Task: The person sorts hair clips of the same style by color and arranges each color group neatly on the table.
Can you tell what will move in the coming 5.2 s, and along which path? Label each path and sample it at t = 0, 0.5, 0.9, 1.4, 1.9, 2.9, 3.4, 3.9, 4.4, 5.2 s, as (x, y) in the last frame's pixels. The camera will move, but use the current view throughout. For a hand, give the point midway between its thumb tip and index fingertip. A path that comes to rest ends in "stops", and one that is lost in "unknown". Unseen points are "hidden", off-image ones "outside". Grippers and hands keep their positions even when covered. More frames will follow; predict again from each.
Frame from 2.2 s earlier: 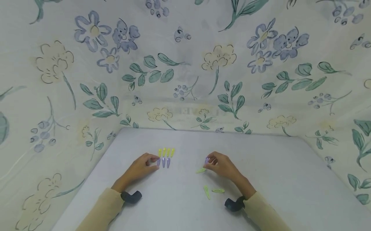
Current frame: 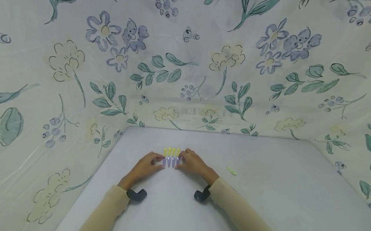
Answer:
left hand: (160, 162) (160, 162) (160, 162) (160, 160) (163, 155) (207, 172) (204, 170) stops
right hand: (173, 163) (173, 163) (173, 163) (180, 158) (207, 167) (221, 189) (218, 192) (217, 193) (219, 188) (219, 189)

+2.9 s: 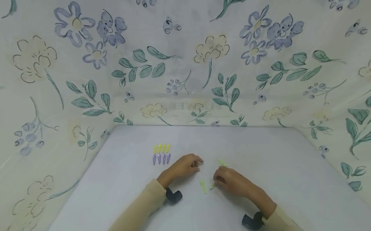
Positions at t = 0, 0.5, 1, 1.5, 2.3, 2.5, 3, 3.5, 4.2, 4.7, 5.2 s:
light green hair clip: (198, 164) (197, 164) (196, 163) (194, 164) (195, 165) (195, 164) (195, 165) (195, 165) (180, 158) (157, 163) (153, 171)
left hand: (197, 167) (194, 165) (194, 166) (192, 165) (193, 167) (193, 166) (193, 166) (193, 166) (177, 161) (154, 166) (149, 173)

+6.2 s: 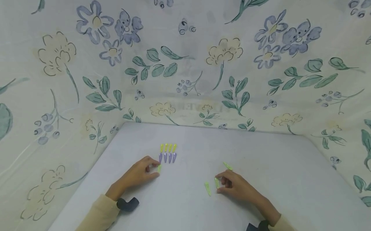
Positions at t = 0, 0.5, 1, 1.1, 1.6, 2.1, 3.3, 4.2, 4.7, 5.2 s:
light green hair clip: (217, 183) (217, 183) (217, 183) (217, 183) (217, 183) (216, 178) (171, 164) (166, 168) stops
right hand: (213, 185) (213, 184) (213, 184) (213, 184) (213, 184) (212, 180) (166, 165) (161, 170) stops

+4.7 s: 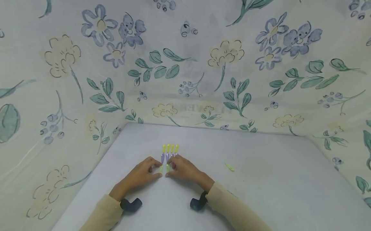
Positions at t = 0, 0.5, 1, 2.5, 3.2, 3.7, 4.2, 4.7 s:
light green hair clip: (210, 189) (210, 189) (210, 189) (210, 189) (210, 189) (210, 189) (210, 188) (213, 181)
right hand: (163, 170) (163, 171) (163, 171) (205, 172) (208, 188) (206, 191) (207, 190) (209, 183)

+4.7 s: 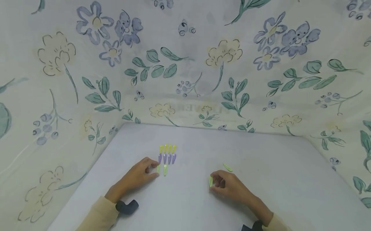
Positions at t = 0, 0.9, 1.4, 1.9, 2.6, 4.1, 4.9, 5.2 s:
light green hair clip: (211, 182) (210, 181) (210, 182) (210, 181) (198, 172) (172, 164) (170, 168) (170, 168)
right hand: (207, 184) (206, 183) (206, 184) (206, 182) (194, 174) (167, 166) (165, 170) (165, 170)

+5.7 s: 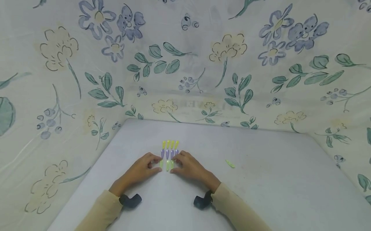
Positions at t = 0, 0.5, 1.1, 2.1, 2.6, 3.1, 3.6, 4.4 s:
right hand: (168, 166) (168, 166) (177, 159) (230, 161) (228, 163) (228, 165) (229, 164) (223, 159)

